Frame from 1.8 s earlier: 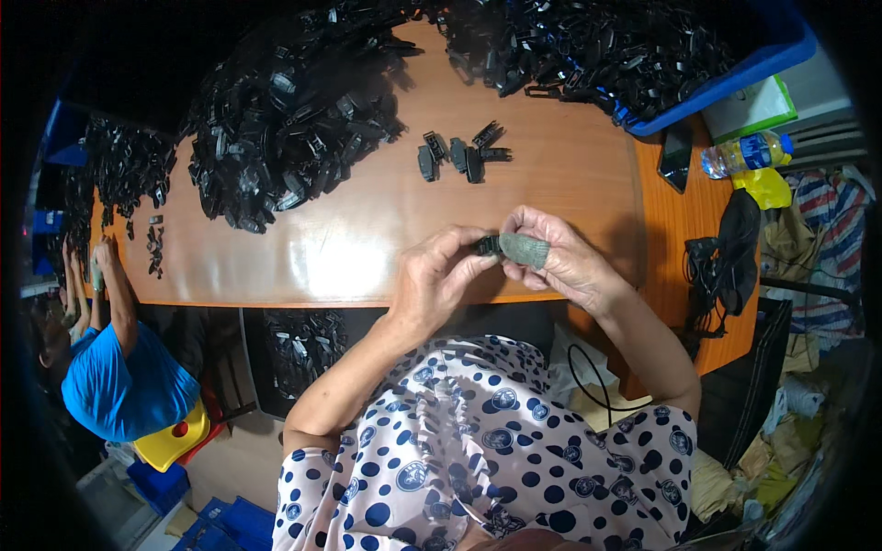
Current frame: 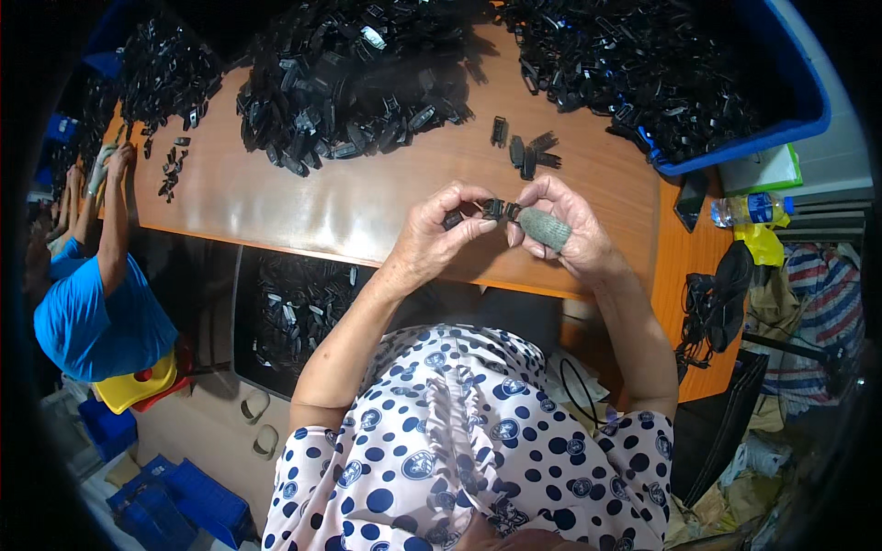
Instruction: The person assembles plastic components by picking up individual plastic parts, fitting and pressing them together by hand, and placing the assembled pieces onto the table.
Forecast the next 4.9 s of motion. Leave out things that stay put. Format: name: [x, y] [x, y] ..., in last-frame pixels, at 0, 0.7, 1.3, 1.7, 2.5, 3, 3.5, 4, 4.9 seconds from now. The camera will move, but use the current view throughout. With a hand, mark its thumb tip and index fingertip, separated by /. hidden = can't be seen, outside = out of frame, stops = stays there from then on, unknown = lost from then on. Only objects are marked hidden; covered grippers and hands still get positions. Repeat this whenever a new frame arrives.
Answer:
black plastic clip body: [492, 209] [514, 237] [544, 172] [483, 140] [453, 149] [440, 184] [438, 216] hidden hidden
black plastic oval frame: [514, 212] [528, 240] hidden hidden hidden hidden hidden hidden hidden
black plastic clip body: [499, 132] [499, 132] [499, 132] [499, 132] [475, 145] [470, 170] [469, 201] [456, 244] [422, 245]
black plastic oval frame: hidden hidden hidden hidden hidden [499, 138] [489, 199] [472, 241] hidden
left hand: [489, 222]/[487, 197] [517, 251]/[516, 230] [546, 178]/[550, 173] [506, 141]/[501, 137] [479, 151]/[472, 144] [474, 187]/[465, 166] [467, 215]/[461, 194] [458, 254]/[451, 236] [426, 253]/[427, 239]
right hand: [527, 216]/[520, 201] [536, 241]/[533, 234] [556, 181]/[527, 158] [537, 130]/[528, 112] [521, 97]/[520, 69] [519, 139]/[508, 116] [499, 196]/[506, 182] [476, 237]/[483, 232] [438, 249]/[419, 227]

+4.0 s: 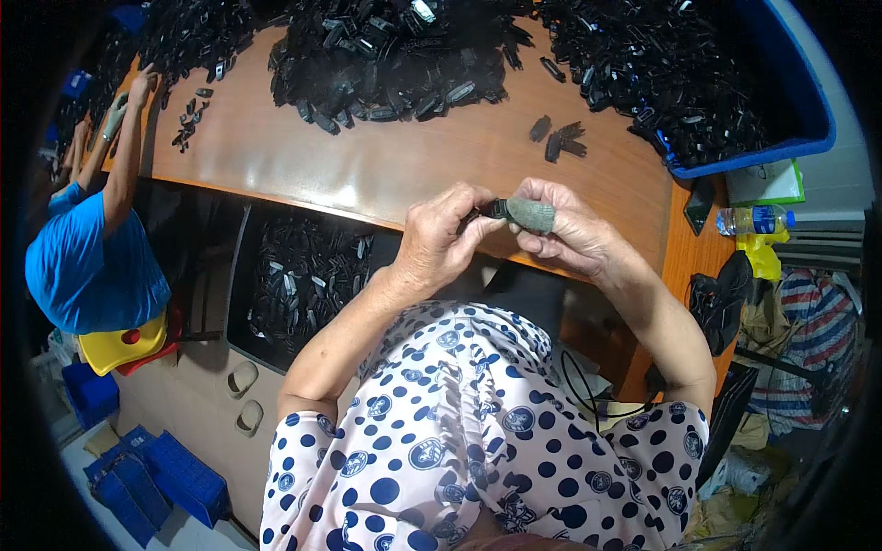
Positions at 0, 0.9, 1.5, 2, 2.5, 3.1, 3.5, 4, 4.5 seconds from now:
black plastic clip body: [492, 209] [457, 207] [495, 198] hidden hidden hidden hidden hidden hidden
black plastic clip body: [540, 128] [540, 128] [540, 128] [540, 128] [539, 146] [535, 174] [542, 198] [581, 192] [580, 187]
black plastic oval frame: [553, 69] [553, 69] [553, 69] [547, 66] [582, 96] [559, 183] [559, 201] hidden hidden
left hand: [493, 219]/[489, 201] [460, 216]/[460, 204] [493, 210]/[486, 194] [354, 183]/[354, 168] [523, 130]/[527, 118] [529, 188]/[533, 167] [534, 209]/[543, 187] [574, 201]/[575, 181] [585, 187]/[593, 190]
right hand: [513, 205]/[518, 202] [476, 211]/[454, 192] [516, 192]/[505, 162] [551, 73]/[554, 60] [592, 107]/[581, 89] [573, 190]/[562, 171] [571, 208]/[566, 191] [604, 217]/[571, 170] [584, 203]/[569, 176]

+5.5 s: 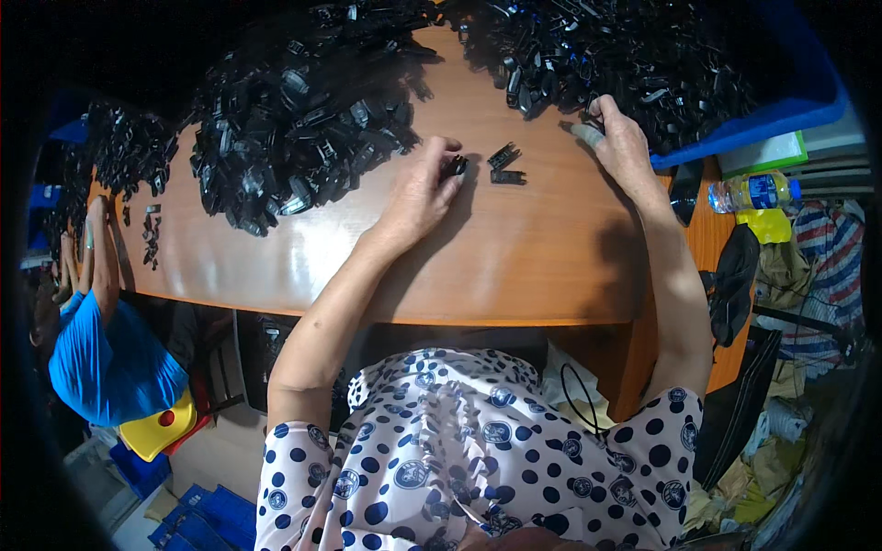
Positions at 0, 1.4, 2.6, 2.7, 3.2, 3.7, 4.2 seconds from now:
black plastic clip body: hidden [448, 289] [482, 232] [489, 222] [434, 212] [391, 205] [391, 205]
black plastic clip body: [456, 167] [483, 274] [517, 229] [519, 216] hidden hidden hidden
black plastic oval frame: [593, 121] [505, 283] [528, 249] [524, 241] hidden hidden hidden
black plastic clip body: [507, 176] [507, 176] [507, 176] [507, 176] [507, 176] [497, 181] [496, 221]
black plastic oval frame: hidden [571, 133] [571, 133] [571, 133] [571, 133] [555, 124] [533, 235]
left hand: [460, 176]/[459, 157] [476, 287]/[476, 260] [514, 242]/[516, 226] [515, 226]/[521, 217] [466, 226]/[463, 204] [487, 196]/[490, 177] [495, 240]/[493, 209]
right hand: [584, 129]/[592, 114] [508, 286]/[512, 265] [532, 236]/[498, 208] [532, 227]/[499, 194] [578, 145]/[584, 128] [557, 150]/[556, 131] [557, 240]/[542, 213]

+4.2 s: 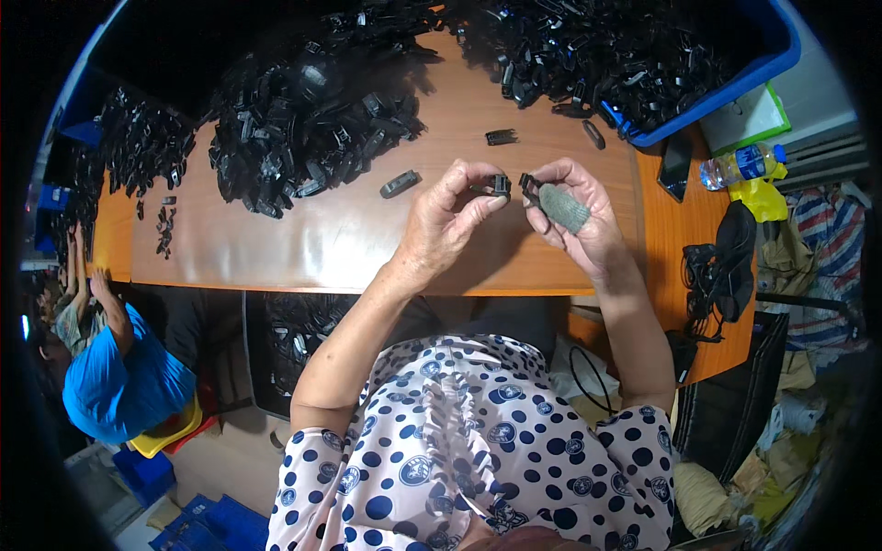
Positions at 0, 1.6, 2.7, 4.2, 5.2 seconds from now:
black plastic clip body: [496, 185] [535, 185] [536, 212] stops
black plastic clip body: [500, 136] [500, 136] [499, 157] [511, 242] [507, 253]
black plastic oval frame: [593, 134] [593, 134] hidden [528, 246] hidden
left hand: [496, 201]/[493, 175] [528, 188]/[532, 182] [488, 162]/[500, 153] [498, 246]/[509, 227] [514, 257]/[522, 256]
right hand: [551, 192]/[537, 171] [543, 186]/[525, 156] [610, 132]/[609, 127] [542, 238]/[542, 228] [528, 262]/[506, 233]

